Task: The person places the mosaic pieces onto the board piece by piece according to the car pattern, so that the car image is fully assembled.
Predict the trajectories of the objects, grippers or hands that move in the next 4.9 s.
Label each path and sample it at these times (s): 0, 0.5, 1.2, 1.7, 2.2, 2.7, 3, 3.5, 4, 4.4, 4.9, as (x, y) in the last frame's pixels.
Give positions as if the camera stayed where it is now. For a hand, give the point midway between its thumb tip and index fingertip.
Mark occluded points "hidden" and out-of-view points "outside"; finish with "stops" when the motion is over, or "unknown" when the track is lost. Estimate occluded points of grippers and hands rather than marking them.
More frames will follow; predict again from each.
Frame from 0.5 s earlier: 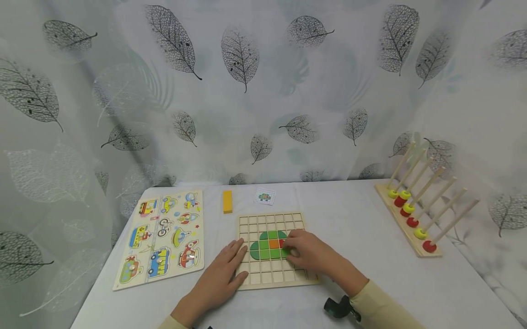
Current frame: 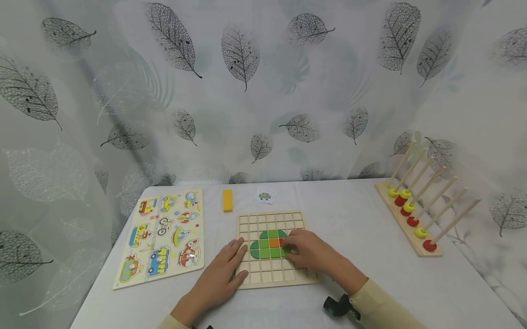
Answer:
dark green quarter-circle tile: hidden hidden (319, 245) (325, 242) (327, 246) (328, 246) (328, 245) (323, 242) (314, 242) (304, 243) (297, 249)
right hand: (287, 254) (302, 239) (322, 246) (323, 248) (329, 248) (329, 251) (329, 251) (324, 246) (313, 245) (304, 248) (297, 254)

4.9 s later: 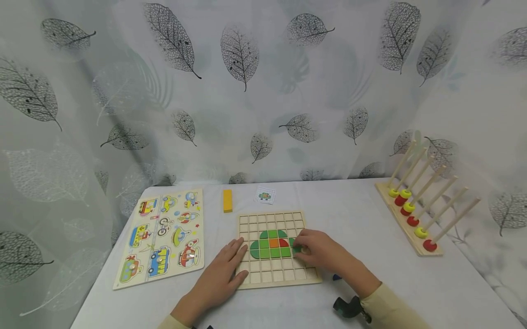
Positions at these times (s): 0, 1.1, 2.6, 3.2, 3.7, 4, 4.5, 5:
blue semicircle tile: (320, 254) (320, 254) (320, 254) (320, 252) (323, 249) (323, 247) (314, 242) (299, 248)
right hand: (297, 254) (298, 251) (324, 248) (323, 254) (326, 252) (326, 250) (317, 245) (303, 250)

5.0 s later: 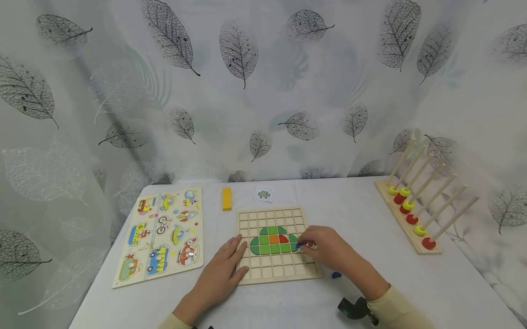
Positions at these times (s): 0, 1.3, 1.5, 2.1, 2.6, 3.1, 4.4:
blue semicircle tile: (299, 246) (286, 257) stops
blue semicircle tile: (318, 255) (318, 255) (318, 255) (318, 255) (318, 255) (318, 254) (305, 246)
right hand: (302, 249) (289, 260) (290, 259) (311, 245) (322, 252) (321, 258) (308, 250)

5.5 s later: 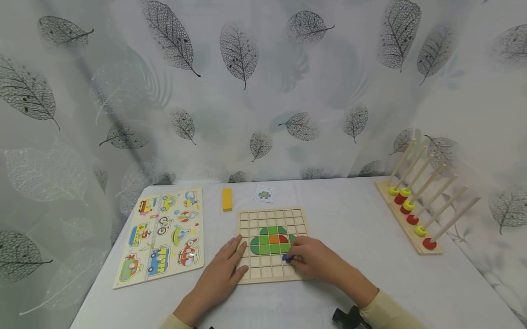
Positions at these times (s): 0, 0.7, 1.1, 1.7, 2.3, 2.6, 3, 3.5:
blue semicircle tile: (335, 263) (335, 263) (335, 263) (335, 263) (335, 261) (336, 260) (334, 259) (324, 249)
right hand: (291, 264) (291, 264) (296, 261) (321, 250) (335, 261) (334, 265) (334, 265) (325, 255)

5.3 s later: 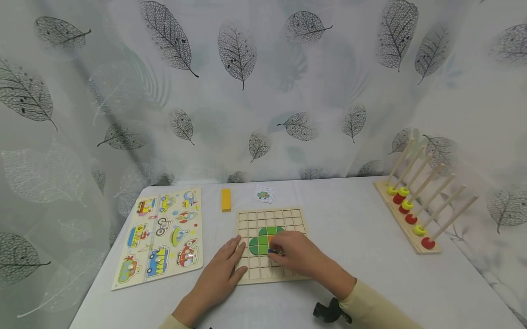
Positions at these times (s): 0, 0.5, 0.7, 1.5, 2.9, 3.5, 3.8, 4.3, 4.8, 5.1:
blue semicircle tile: (273, 250) (266, 257) (264, 259) stops
blue semicircle tile: (336, 275) (336, 275) (336, 275) (336, 275) (336, 275) (335, 274) (333, 274) (330, 263) (309, 249) (298, 244)
right hand: (272, 256) (266, 261) (264, 263) (265, 263) (329, 256) (335, 279) (335, 280) (330, 267) (311, 253) (298, 249)

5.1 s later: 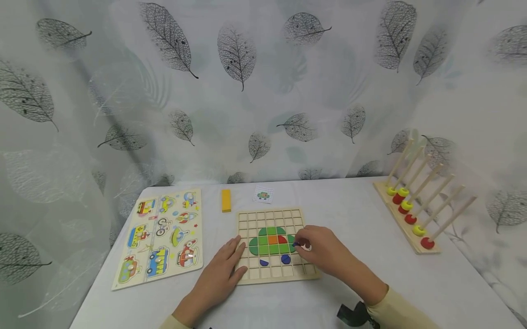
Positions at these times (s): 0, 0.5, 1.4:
blue semicircle tile: (297, 244) (276, 246) (265, 261)
right hand: (298, 249) (277, 250) (266, 260)

